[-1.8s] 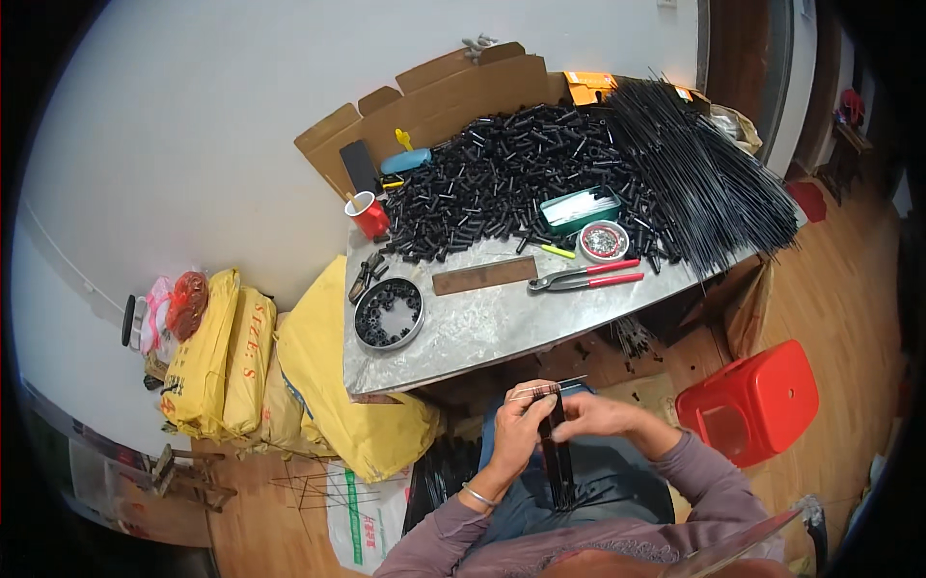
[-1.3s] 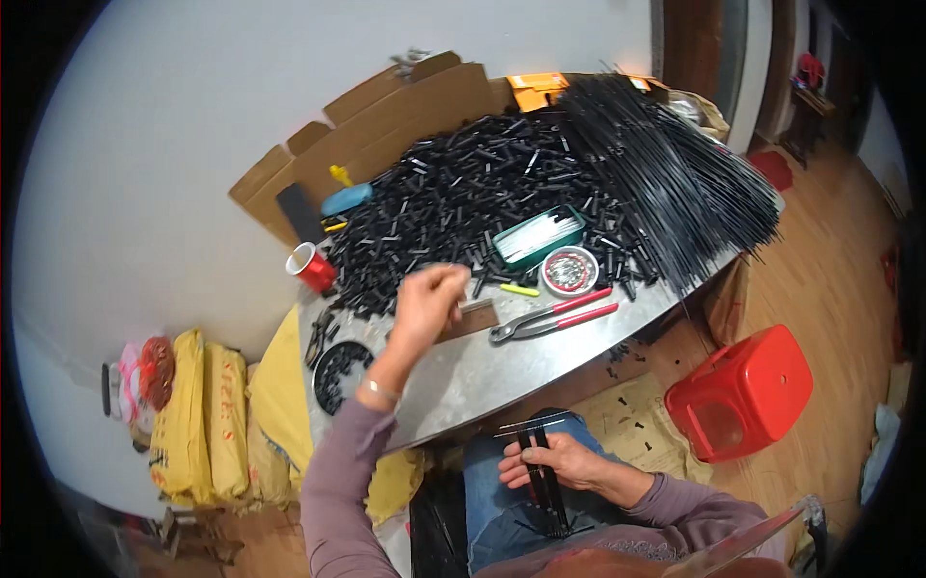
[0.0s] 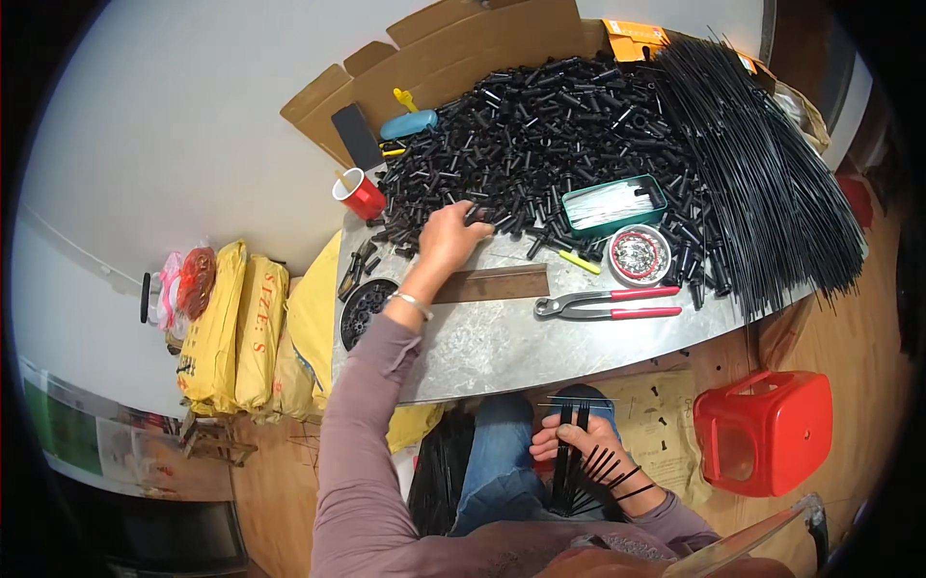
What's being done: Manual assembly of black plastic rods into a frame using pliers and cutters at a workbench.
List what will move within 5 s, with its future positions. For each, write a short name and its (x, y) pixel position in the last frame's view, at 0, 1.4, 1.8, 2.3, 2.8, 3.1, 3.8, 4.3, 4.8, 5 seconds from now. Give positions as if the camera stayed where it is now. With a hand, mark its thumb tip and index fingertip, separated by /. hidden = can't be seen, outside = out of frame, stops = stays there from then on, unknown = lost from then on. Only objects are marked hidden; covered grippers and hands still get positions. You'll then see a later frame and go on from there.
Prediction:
bundle of black wired rods: (567, 462) (534, 491) (534, 493) (528, 493) stops
black plastic runner sleeve: hidden (460, 413) (472, 419) (472, 406) (488, 405) (487, 412) (483, 407) (479, 409) (474, 412) (468, 415)
left hand: (482, 226)/(468, 212) (492, 420)/(496, 403) (506, 433)/(507, 418) (488, 395)/(497, 384) (508, 402)/(518, 391) (507, 406)/(515, 396) (509, 408)/(509, 399) unknown
right hand: (560, 427)/(543, 424) (524, 454)/(516, 442) (522, 455)/(516, 444) (517, 456)/(510, 449) (512, 460)/(506, 456) (523, 456)/(516, 435) (521, 455)/(512, 443) (522, 455)/(511, 443) (512, 457)/(509, 441) (510, 458)/(509, 437)

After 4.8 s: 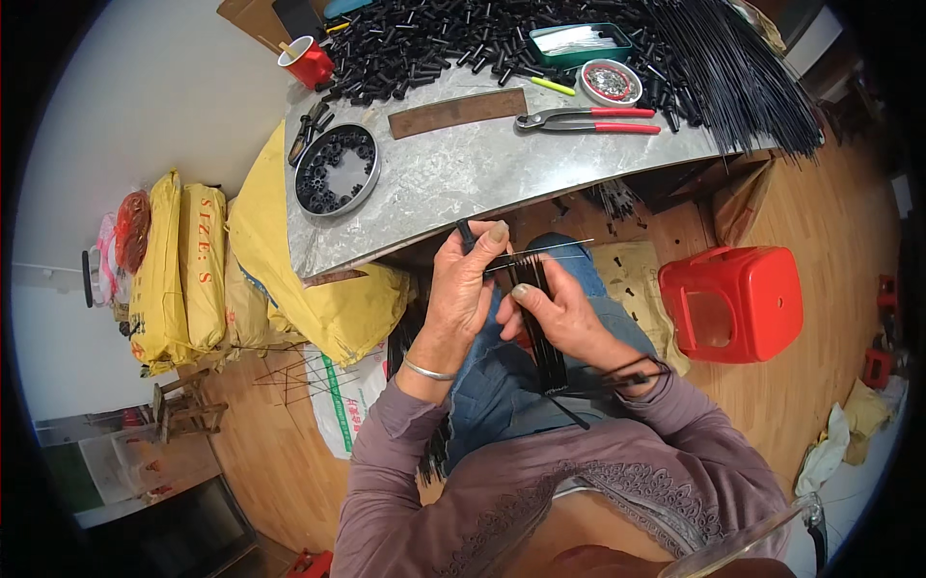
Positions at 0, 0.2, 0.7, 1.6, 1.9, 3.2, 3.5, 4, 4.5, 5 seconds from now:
bundle of black wired rods: (540, 327) (539, 327) (546, 325) (542, 326) (543, 327) (547, 353) (547, 343) (550, 347) (549, 351) (551, 340)
black plastic runner sleeve: (467, 238) (460, 242) (447, 246) (468, 268) (472, 268) (479, 284) stops
small black plastic peg: hidden hidden (505, 240) (497, 241) (499, 244) (497, 262) (499, 256) (506, 262) (502, 268) (510, 263)
left hand: (499, 230)/(496, 230) (493, 231)/(489, 231) (488, 235)/(489, 238) (510, 267)/(506, 252) (509, 268)/(507, 250) (512, 290)/(503, 268) (510, 282)/(503, 271) (510, 291)/(499, 276) (508, 295)/(504, 273) (516, 290)/(505, 276)
right hand: (519, 285)/(508, 273) (517, 288)/(508, 268) (523, 282)/(512, 264) (521, 280)/(512, 266) (523, 289)/(515, 293) (519, 303)/(518, 314) (519, 304)/(515, 310) (523, 308)/(525, 320) (523, 310)/(521, 323) (533, 302)/(524, 297)

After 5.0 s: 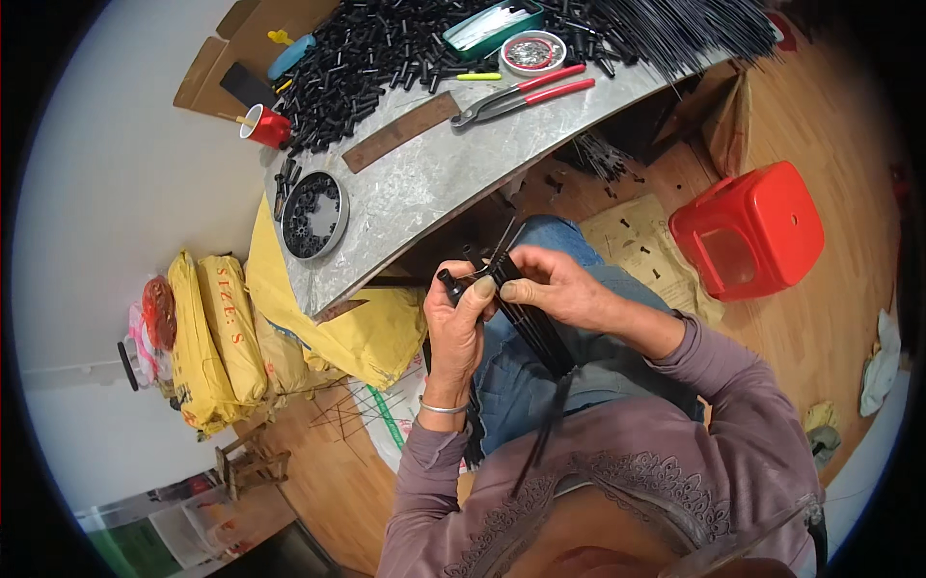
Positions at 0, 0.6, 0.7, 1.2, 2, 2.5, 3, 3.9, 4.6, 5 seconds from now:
black plastic runner sleeve: (451, 286) (420, 260) (422, 222) (468, 223) (468, 222) (468, 224) (466, 226) (472, 231) (472, 220) (461, 237)
left hand: (483, 281)/(472, 271) (411, 232)/(427, 211) (413, 212)/(429, 188) (462, 223)/(475, 200) (465, 219)/(472, 192) (469, 223)/(471, 202) (456, 221)/(473, 203) (458, 226)/(474, 208) (469, 238)/(469, 218) (494, 270)/(481, 248)
right hand: (503, 288)/(498, 285) (501, 281)/(490, 252) (500, 281)/(490, 257) (500, 274)/(497, 276) (501, 273)/(496, 274) (501, 271)/(497, 272) (501, 272)/(498, 274) (496, 275)/(496, 266) (496, 271)/(491, 265) (497, 286)/(509, 288)

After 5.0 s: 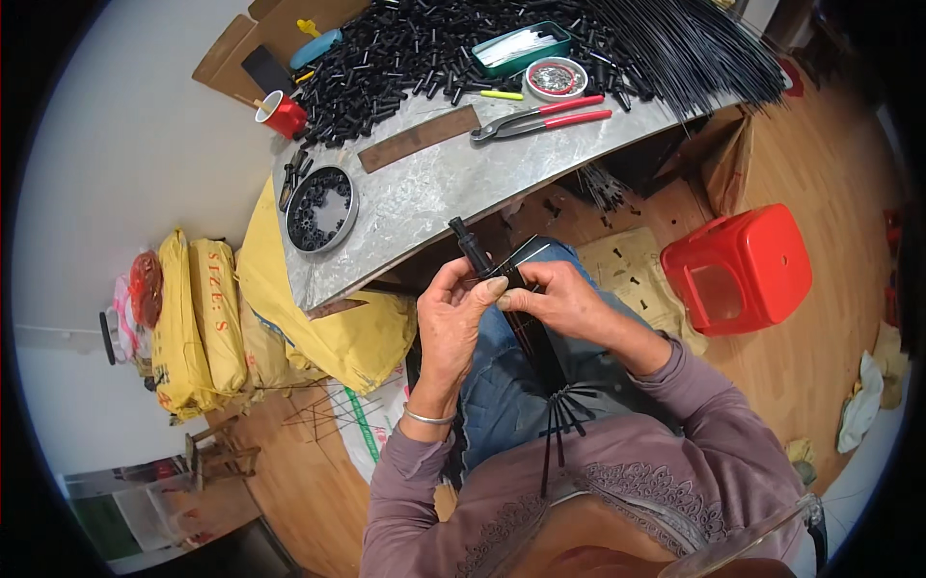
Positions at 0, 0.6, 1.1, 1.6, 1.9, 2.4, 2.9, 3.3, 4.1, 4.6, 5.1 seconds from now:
bundle of black wired rods: (530, 332) (537, 339) (534, 333) (533, 335) (537, 340) (538, 333) (508, 327) (503, 329) (506, 337) stops
black plastic runner sleeve: (470, 247) (484, 253) (474, 247) (471, 245) (478, 253) (484, 241) (468, 227) (458, 234) (453, 246) stops
left hand: (500, 282)/(488, 260) (509, 294)/(503, 261) (497, 288)/(493, 253) (491, 288)/(488, 254) (500, 295)/(498, 259) (497, 288)/(495, 248) (481, 267)/(461, 244) (476, 270)/(462, 248) (473, 284)/(458, 262) stops
right hand: (500, 298)/(510, 301) (512, 300)/(508, 304) (500, 298)/(495, 292) (500, 306)/(506, 304) (506, 305)/(505, 308) (513, 291)/(494, 284) (483, 278)/(475, 252) (481, 286)/(489, 265) (483, 303)/(502, 304) stops

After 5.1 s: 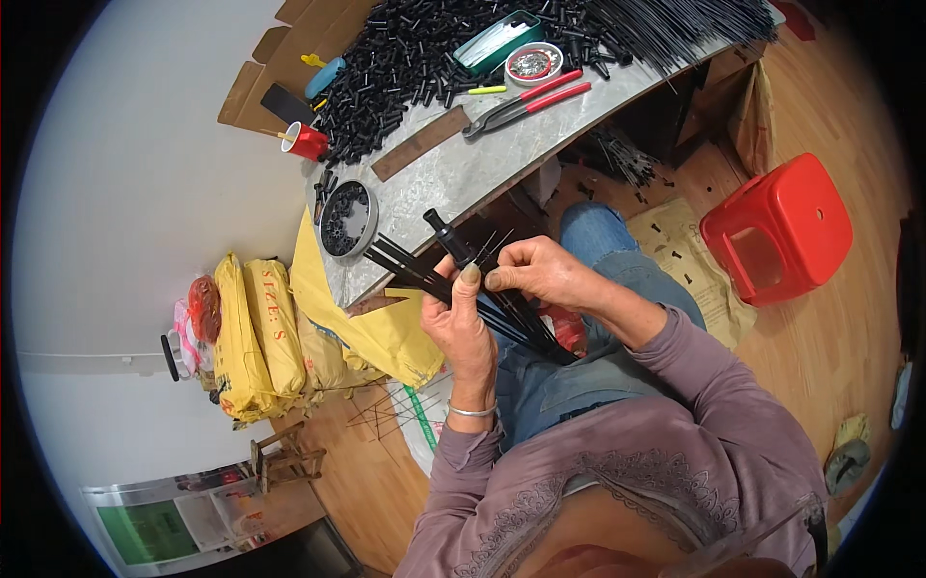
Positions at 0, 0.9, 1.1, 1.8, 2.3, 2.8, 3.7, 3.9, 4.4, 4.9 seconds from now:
left hand: (469, 270)/(457, 253) (470, 269)/(456, 252) (469, 269)/(454, 253) (473, 269)/(463, 252) (465, 265)/(463, 249) (470, 269)/(467, 252) (472, 265)/(466, 243) (472, 269)/(466, 246) (462, 267)/(482, 246) (463, 265)/(494, 247)
right hand: (487, 279)/(504, 288) (481, 287)/(499, 293) (483, 286)/(497, 289) (488, 282)/(501, 292) (491, 280)/(497, 285) (490, 278)/(506, 289) (488, 277)/(515, 288) (488, 276)/(514, 284) (482, 285)/(475, 261) (491, 283)/(504, 270)

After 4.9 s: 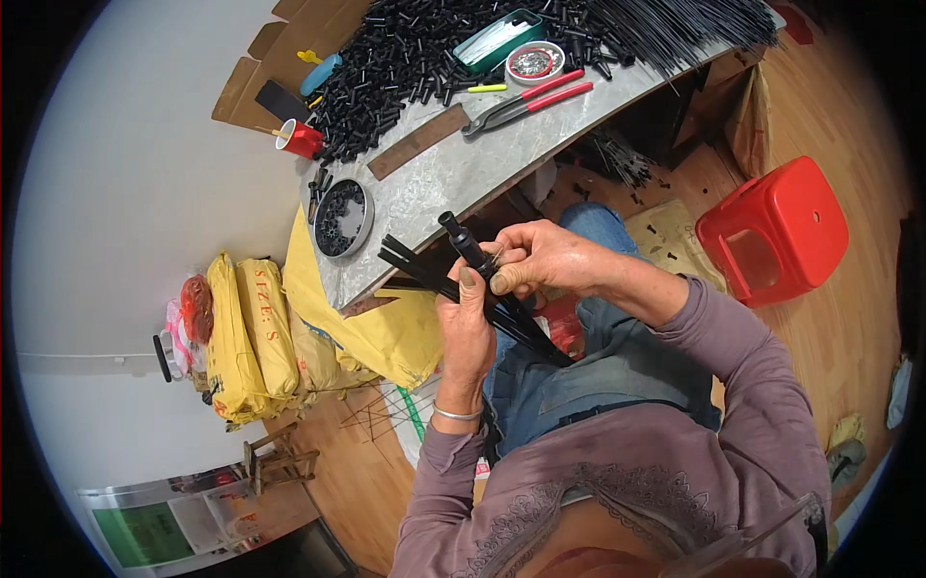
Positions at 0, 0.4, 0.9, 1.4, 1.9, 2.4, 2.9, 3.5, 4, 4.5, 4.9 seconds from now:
bundle of black wired rods: (511, 315) (503, 303) (506, 304) (503, 294) (493, 295) (490, 304) (489, 308) (496, 308) (500, 304) (500, 308) (499, 314)
black plastic runner sleeve: (464, 241) (452, 225) (449, 224) (460, 222) (450, 230) (436, 233) (428, 237) (442, 232) (457, 239) (459, 245) (459, 252)
red-handled cutting pliers: (525, 104) (525, 104) (525, 104) (525, 104) (525, 104) (512, 121) (535, 213) (553, 263) (570, 289) (578, 295) (570, 311)
left hand: (465, 266)/(496, 249) (450, 249)/(482, 240) (452, 245)/(480, 238) (459, 246)/(485, 233) (467, 250)/(481, 231) (447, 250)/(473, 247) (436, 258)/(470, 248) (448, 253)/(480, 244) (447, 269)/(495, 256) (455, 275)/(499, 260) (453, 285)/(499, 267)
right hand: (492, 285)/(505, 272) (483, 265)/(486, 236) (505, 247)/(514, 252) (495, 227)/(504, 233) (529, 162)/(534, 160) (529, 129)/(533, 111) (557, 211)/(558, 192) (570, 283)/(571, 276) (593, 297)/(611, 308) (607, 327)/(613, 334) (588, 329)/(587, 354)

